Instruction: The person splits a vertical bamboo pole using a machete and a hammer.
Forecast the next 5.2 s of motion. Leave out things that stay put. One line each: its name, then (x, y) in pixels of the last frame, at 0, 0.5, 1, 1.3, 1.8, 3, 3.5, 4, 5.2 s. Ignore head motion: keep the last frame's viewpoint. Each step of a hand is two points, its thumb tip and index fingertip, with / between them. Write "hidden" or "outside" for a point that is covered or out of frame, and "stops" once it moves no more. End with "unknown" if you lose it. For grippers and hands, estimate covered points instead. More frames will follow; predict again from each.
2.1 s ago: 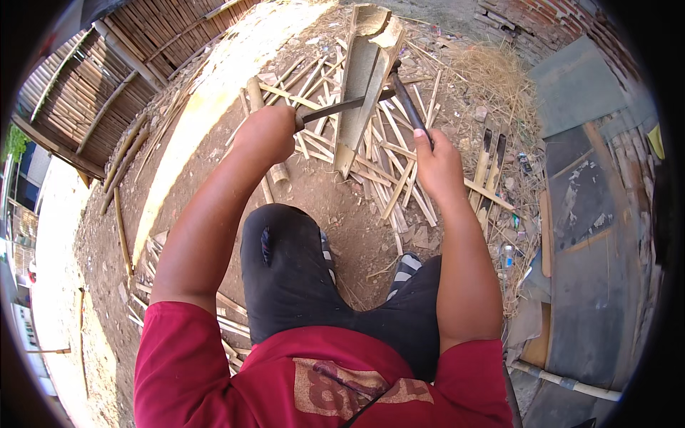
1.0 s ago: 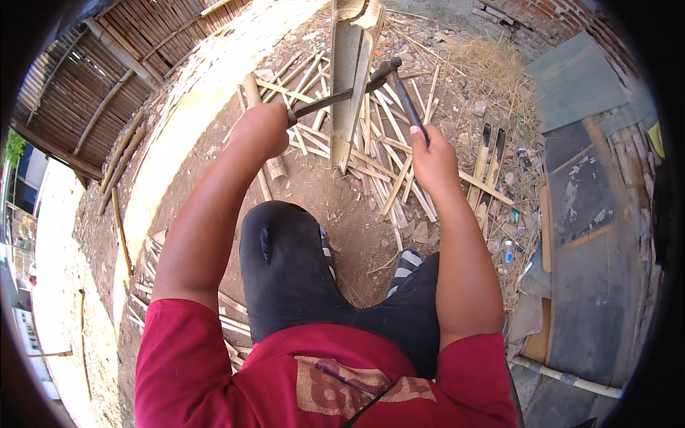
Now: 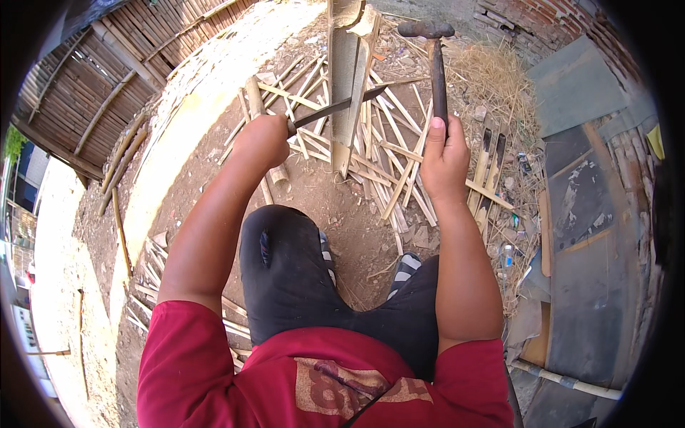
machete: (333, 108) (338, 108) (334, 114) (335, 110) (334, 114) (332, 118) (332, 124) stops
hammer: (437, 73) (416, 93) (398, 109) (430, 88) (398, 112) (408, 102) (389, 118) (406, 96) (396, 109)
left hand: (276, 141)/(282, 137) (283, 140)/(288, 137) (279, 142)/(289, 137) (279, 142)/(284, 137) (282, 144)/(287, 139) (279, 148)/(284, 144) (281, 152)/(285, 148) (278, 152)/(281, 148) (290, 154)/(285, 150)
right hand: (431, 121)/(429, 124) (422, 130)/(423, 133) (408, 137)/(412, 143) (421, 128)/(423, 132) (413, 134)/(417, 138) (412, 137)/(419, 144) (400, 144)/(406, 148) (411, 135)/(415, 140) (405, 139)/(412, 143)

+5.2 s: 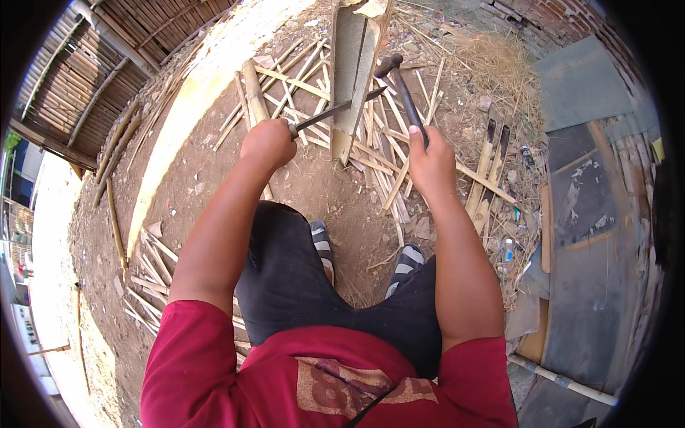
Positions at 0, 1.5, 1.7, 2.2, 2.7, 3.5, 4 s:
machete: (334, 110) (321, 106) (325, 101) (335, 111) (331, 111) (313, 117) (318, 116)
hammer: (405, 95) (433, 66) (433, 70) (432, 77) (401, 96) (424, 71) (396, 90)
half-split bamboo pole: (353, 73) (341, 78) (345, 76) (368, 76) (359, 75) (327, 76) (337, 74)
left hand: (288, 141)/(284, 136) (273, 124)/(265, 116) (284, 123)/(275, 116) (286, 134)/(283, 128) (285, 135)/(282, 130) (277, 145)/(261, 143) (276, 142)/(266, 140)
right hand: (414, 128)/(421, 132) (435, 99)/(421, 112) (438, 105)/(426, 118) (440, 120)/(441, 128) (416, 130)/(420, 138) (427, 112)/(427, 120) (408, 125)/(414, 132)

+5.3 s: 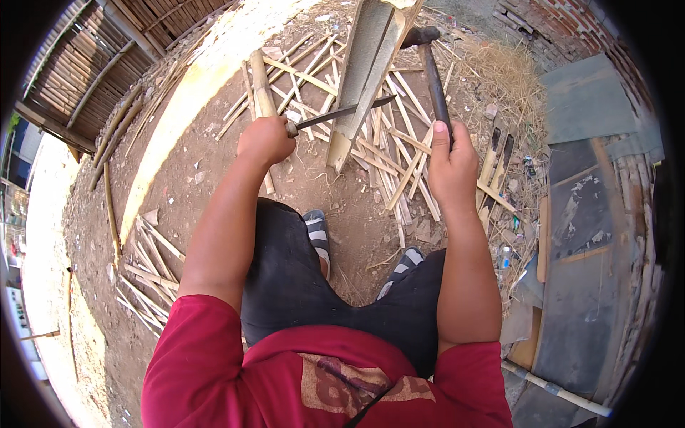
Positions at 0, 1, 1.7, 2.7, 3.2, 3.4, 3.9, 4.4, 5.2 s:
hammer: (433, 79) (404, 115) (434, 89) (399, 111) (413, 83) (406, 104) (395, 118) (409, 92) (408, 97)
half-split bamboo pole: (363, 77) (357, 77) (351, 81) stops
right hand: (433, 128)/(434, 134) (413, 141)/(421, 148) (426, 131)/(428, 138) (410, 138)/(412, 147) (419, 129)/(420, 135) (414, 137)/(417, 144) (407, 141)/(412, 151) (418, 129)/(418, 141) (416, 128)/(419, 138)

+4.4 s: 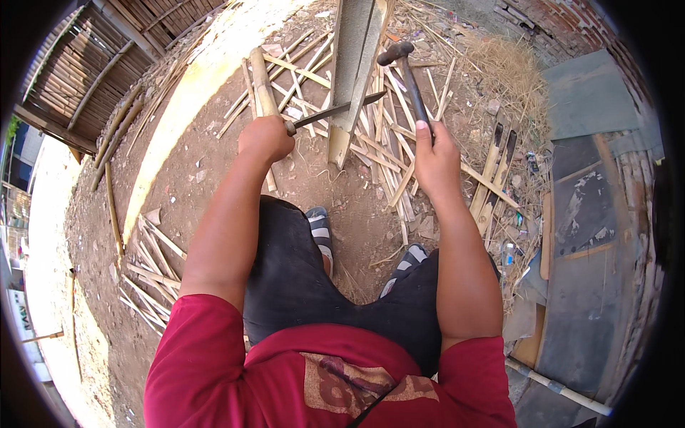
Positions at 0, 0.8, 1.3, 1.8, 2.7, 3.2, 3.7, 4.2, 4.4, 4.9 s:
hammer: (412, 86) (411, 90) (423, 72) (447, 66) (420, 87) (396, 116) (396, 105) (407, 84) (393, 109) (395, 109)
half-split bamboo pole: (353, 75) (352, 76) (351, 78) (346, 79) (349, 77) (350, 75) (350, 76) (348, 79) (346, 77) (338, 81)
right hand: (422, 123)/(422, 135) (420, 122)/(423, 132) (425, 114)/(423, 126) (432, 116)/(430, 122) (417, 127)/(419, 134) (406, 135)/(410, 146) (407, 133)/(411, 143) (411, 123)/(414, 131) (404, 135)/(408, 142) (403, 134)/(407, 143)

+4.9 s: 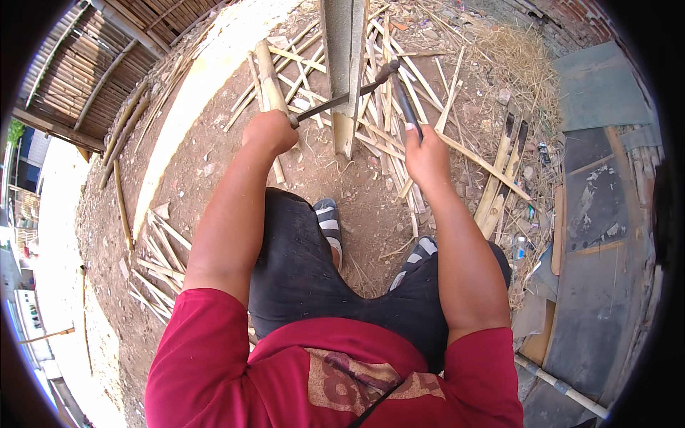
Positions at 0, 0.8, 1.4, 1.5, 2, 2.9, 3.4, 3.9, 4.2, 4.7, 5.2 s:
hammer: (402, 97) (393, 102) (413, 61) (411, 73) (394, 105) (397, 97) (400, 81) (417, 63) (401, 88) (413, 69) (418, 74)
right hand: (411, 123)/(416, 132) (402, 123)/(410, 131) (409, 111)/(415, 122) (408, 114)/(414, 124) (405, 127)/(412, 134) (406, 121)/(412, 134) (408, 112)/(414, 119) (420, 99)/(420, 110) (410, 116)/(416, 125) (416, 104)/(418, 114) (417, 107)/(418, 118)

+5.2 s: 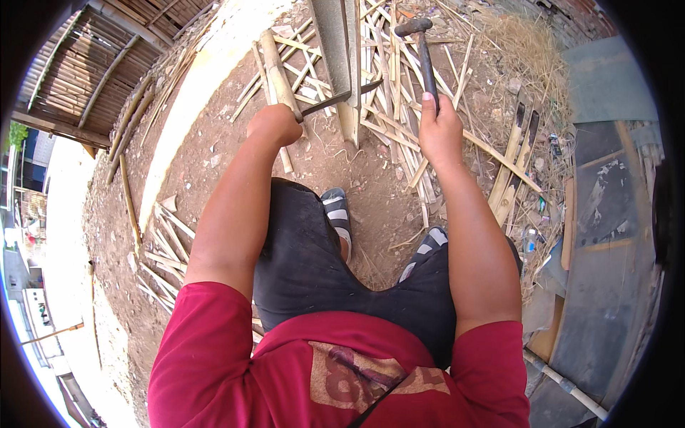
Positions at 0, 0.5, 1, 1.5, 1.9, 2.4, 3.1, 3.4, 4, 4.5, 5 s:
machete: (337, 98) (336, 99) (343, 102) (339, 107) (341, 108) (343, 109) (346, 104) (341, 107) (343, 110) (340, 116) (339, 115)
hammer: (425, 61) (405, 68) (401, 95) (394, 94) (397, 104) (393, 101) (411, 79) (422, 56) (395, 99) (391, 112) (393, 104)
half-split bamboo pole: (344, 64) (340, 63) (354, 63) (348, 62) (359, 64) (364, 68) (364, 66) (355, 67) (358, 68) (344, 68) (338, 68)
left hand: (292, 129)/(285, 126) (290, 127)/(286, 125) (305, 130)/(299, 127) (295, 132)/(293, 129) (301, 131)/(299, 126) (303, 131)/(300, 127) (308, 128)/(302, 127) (302, 131)/(297, 130) (302, 134)/(300, 130) (296, 137)/(293, 138) (294, 139)/(291, 140)
right hand: (425, 95)/(426, 106) (409, 102)/(415, 111) (410, 113)/(418, 127) (407, 115)/(415, 124) (404, 128)/(409, 136) (398, 113)/(405, 123) (413, 110)/(416, 120) (423, 88)/(426, 101) (401, 124)/(405, 130) (398, 131)/(403, 141) (400, 123)/(406, 134)

